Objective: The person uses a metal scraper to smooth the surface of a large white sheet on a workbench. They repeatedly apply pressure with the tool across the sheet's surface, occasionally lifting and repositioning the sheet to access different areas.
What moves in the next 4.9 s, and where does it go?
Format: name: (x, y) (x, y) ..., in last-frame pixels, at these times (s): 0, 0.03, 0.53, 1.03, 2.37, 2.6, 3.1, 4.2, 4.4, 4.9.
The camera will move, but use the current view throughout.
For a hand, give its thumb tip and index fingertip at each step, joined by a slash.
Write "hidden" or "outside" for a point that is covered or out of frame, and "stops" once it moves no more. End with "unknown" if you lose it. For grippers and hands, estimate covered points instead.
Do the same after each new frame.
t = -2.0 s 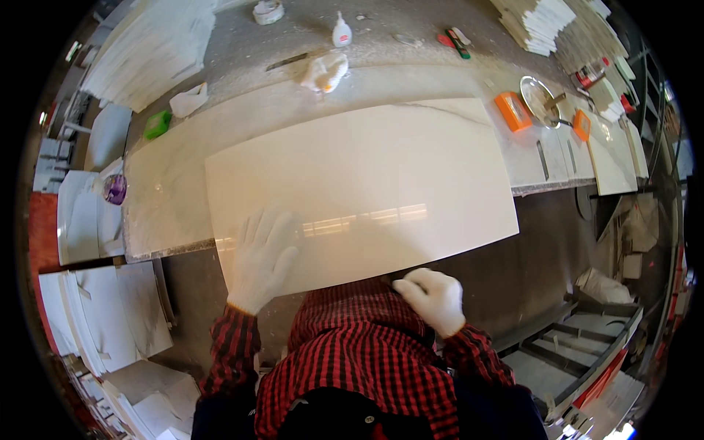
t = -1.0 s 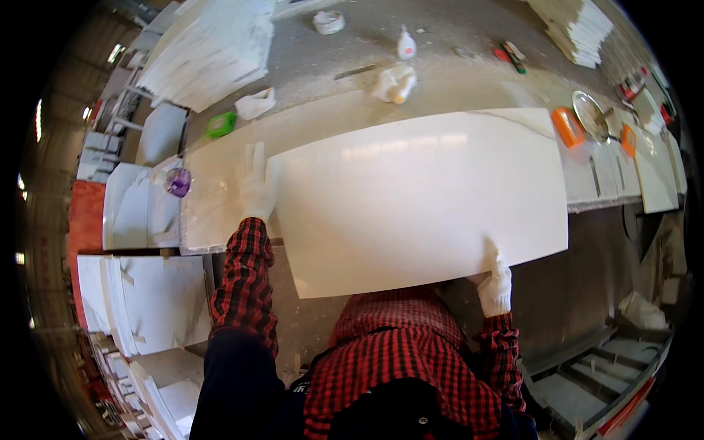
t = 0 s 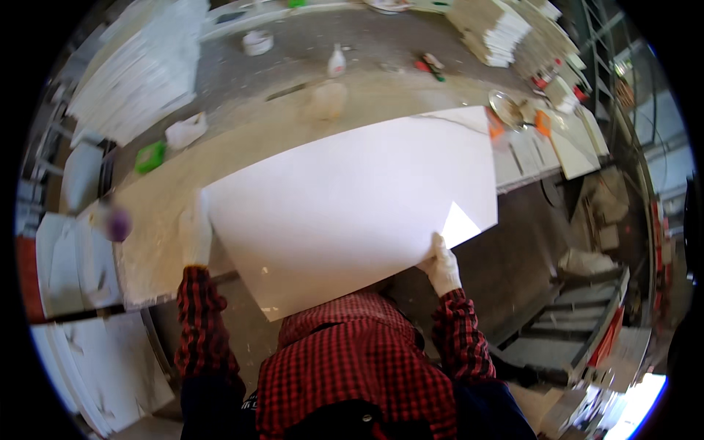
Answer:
large white marble sheet: (357, 203) (361, 203) (379, 207) (392, 215) (412, 215) (397, 218) (401, 209) (380, 201) (412, 195) (407, 195)
left hand: (202, 199)/(205, 199) (200, 197)/(205, 198) (307, 176)/(294, 137) (354, 171)/(333, 162) (343, 139)/(327, 152) (344, 142)/(327, 153) (350, 146)/(326, 159) (423, 136)/(423, 120) (445, 147)/(443, 127) (447, 148)/(438, 130)
right hand: (441, 237)/(425, 236) (442, 238)/(426, 237) (433, 243)/(418, 244) (420, 258)/(405, 267) (488, 255)/(489, 256) (426, 226)/(448, 196) (489, 226)/(500, 223) (491, 220)/(485, 227) (521, 182)/(526, 175) (508, 130)/(507, 128)

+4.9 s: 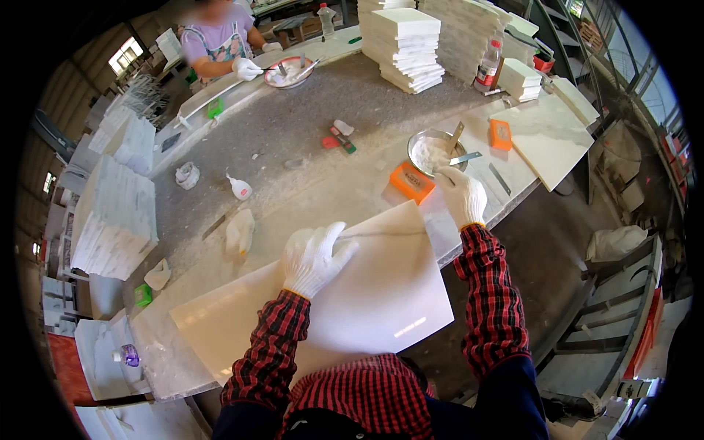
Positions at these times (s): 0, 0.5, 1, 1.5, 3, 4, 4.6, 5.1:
metal scraper blade: (445, 177) (449, 168) (441, 169) (428, 200) (398, 234) (392, 236) (413, 232) (397, 211)
left hand: (351, 247)/(339, 228) (353, 246)/(339, 232) (354, 248)/(340, 231) (352, 246)/(338, 231) (354, 245)/(340, 228) (354, 244)/(340, 229) (352, 240)/(342, 221) (322, 230)/(325, 211)
right hand: (438, 178)/(440, 172) (462, 170)/(464, 167) (457, 171)/(455, 169) (449, 205)/(445, 202) (398, 254)/(403, 233) (403, 258)/(397, 236) (421, 259)/(414, 241) (396, 244)/(403, 218)

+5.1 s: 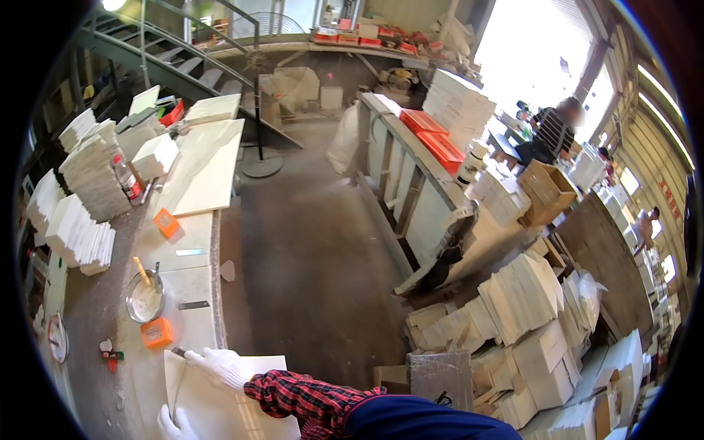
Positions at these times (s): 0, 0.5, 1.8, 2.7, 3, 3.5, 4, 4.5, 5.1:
metal scraper blade: (181, 353) (176, 354) (204, 347) (198, 350) (198, 351) (197, 352) (198, 352) (199, 351) (168, 290)
small white glue bottle: outside outside outside (177, 420) (185, 412) (184, 407) (182, 408) (140, 428) (127, 439)
left hand: (180, 417)/(165, 405) (170, 432)/(157, 425) outside (188, 424)/(184, 420) (194, 413)/(193, 413) (188, 407)/(190, 406) (185, 408)/(189, 407) (152, 434)/(144, 426) outside
right hand: (208, 369)/(190, 352) (199, 366)/(189, 353) (219, 356)/(208, 342) (214, 360)/(202, 344) (214, 361)/(202, 344) (215, 362)/(201, 345) (216, 363)/(202, 345) (215, 361)/(204, 345) (179, 288)/(173, 286)

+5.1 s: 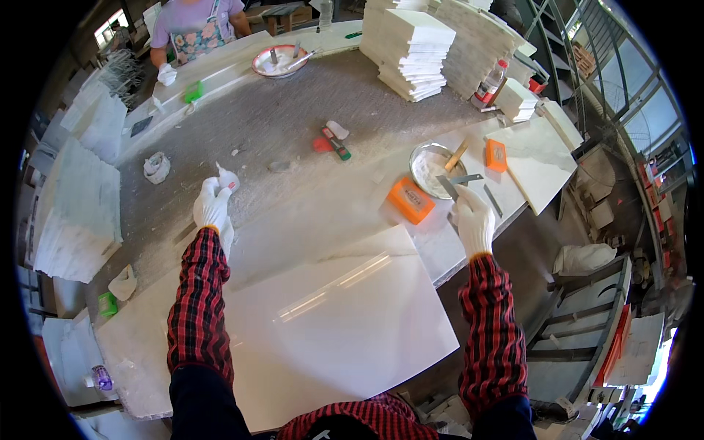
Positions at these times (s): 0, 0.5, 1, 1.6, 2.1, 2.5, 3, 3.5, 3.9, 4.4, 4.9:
metal scraper blade: (449, 188) (441, 178) (409, 238) (396, 246) (459, 179) (455, 227) (399, 251) (383, 242) (377, 243) (373, 240) (362, 253)
left hand: (227, 190)/(218, 182) (218, 199)/(201, 175) (330, 277)/(313, 240) (337, 278)/(320, 244) (377, 335)/(396, 308) (378, 286)/(395, 256) (324, 253)/(316, 221) (327, 258)/(318, 228) stops
right hand: (460, 202)/(454, 192) (453, 182)/(445, 176) (426, 248)/(418, 237) (414, 256)/(406, 244) (470, 189)/(466, 176) (464, 250)/(462, 237) (413, 265)/(416, 249) (391, 256)/(391, 239) (388, 255)/(385, 239) (381, 253)/(379, 240) (374, 265)/(368, 245)

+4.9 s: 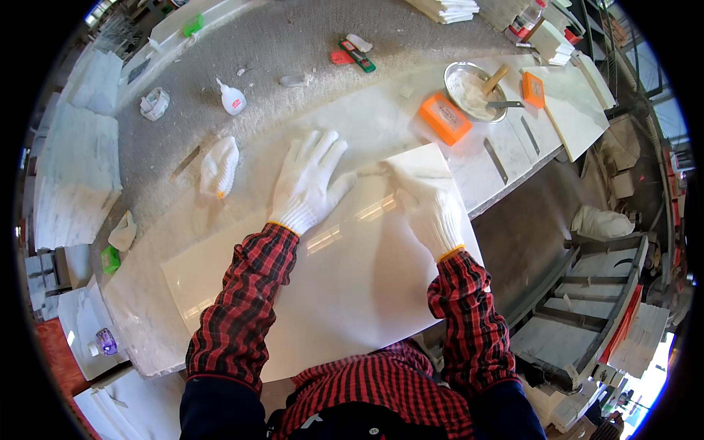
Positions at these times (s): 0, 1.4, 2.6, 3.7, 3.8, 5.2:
metal scraper blade: (389, 174) (339, 183) (368, 188) (407, 226) (407, 222) (355, 194)
metal scraper blade: (495, 159) (495, 159) (509, 186) (429, 219) (417, 221) (496, 161)
left hand: (347, 177)/(337, 143) (340, 208)/(352, 213) (361, 211)/(368, 214) (390, 248)/(391, 244) (389, 248)/(391, 244) (341, 221)/(349, 223)
right hand: (403, 188)/(397, 165) (509, 109)/(515, 94) (518, 193)/(519, 184) (436, 245)/(435, 233) (430, 248)/(428, 236) (501, 176)/(500, 168)

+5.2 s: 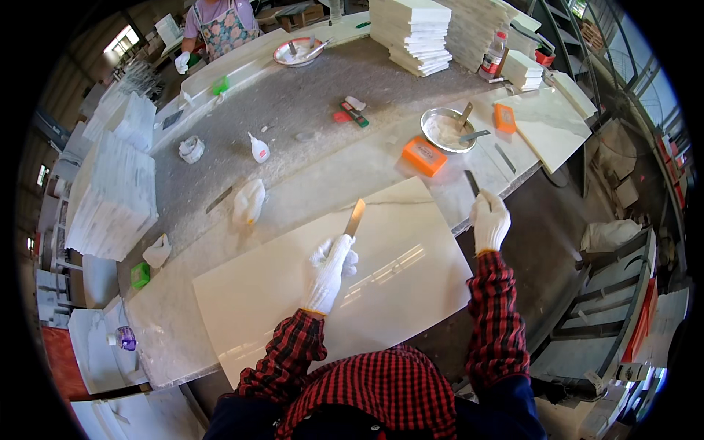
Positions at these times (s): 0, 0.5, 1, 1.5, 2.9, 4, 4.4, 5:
metal scraper blade: (355, 218) (403, 242) (488, 250) (453, 247) (401, 195) (397, 195) (346, 219) (405, 196)
left hand: (345, 238)/(352, 243) (389, 260)/(392, 261) (407, 329)/(427, 304) (356, 219)/(353, 187) (351, 202)/(344, 178) (353, 200)/(344, 178) (350, 200)/(339, 172) (352, 202)/(345, 174)
right hand: (480, 198)/(479, 191) (424, 255)/(418, 264) (489, 252)/(475, 253) (454, 253)/(448, 257) (406, 208)/(406, 192) (398, 208)/(399, 196) (346, 229)/(347, 218) (407, 208)/(410, 190)

